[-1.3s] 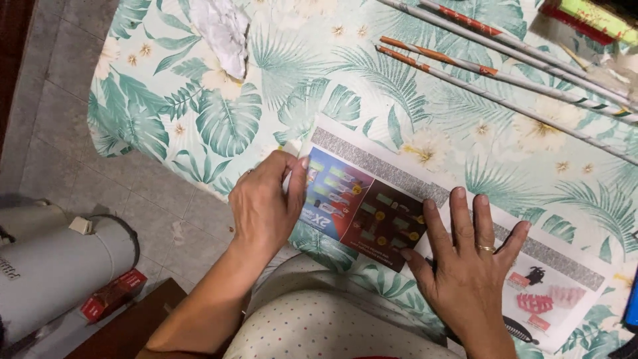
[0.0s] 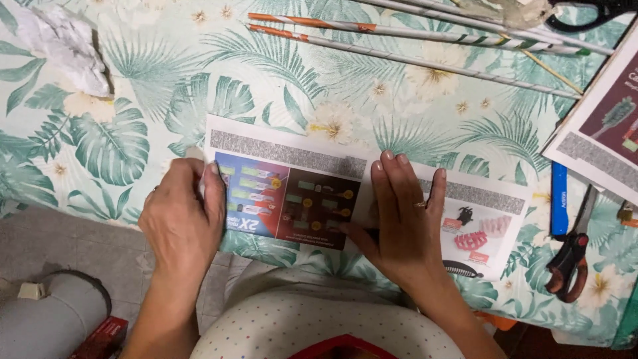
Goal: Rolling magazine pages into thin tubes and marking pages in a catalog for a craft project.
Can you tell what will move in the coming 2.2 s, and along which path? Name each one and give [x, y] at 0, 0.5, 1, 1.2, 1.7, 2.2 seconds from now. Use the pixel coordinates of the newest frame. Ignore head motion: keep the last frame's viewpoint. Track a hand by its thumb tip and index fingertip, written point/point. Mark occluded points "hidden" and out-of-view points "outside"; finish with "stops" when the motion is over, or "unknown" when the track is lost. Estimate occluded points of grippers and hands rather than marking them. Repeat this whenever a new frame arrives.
left hand: [209, 167]/[202, 180] [209, 168]/[209, 157] [239, 196]/[262, 165] [307, 206]/[293, 163] [346, 224]/[299, 157] [349, 242]/[300, 156]
right hand: [342, 223]/[377, 169] [349, 217]/[387, 163] [350, 216]/[385, 165] [351, 216]/[372, 169] [333, 237]/[380, 172] [350, 267]/[425, 181]

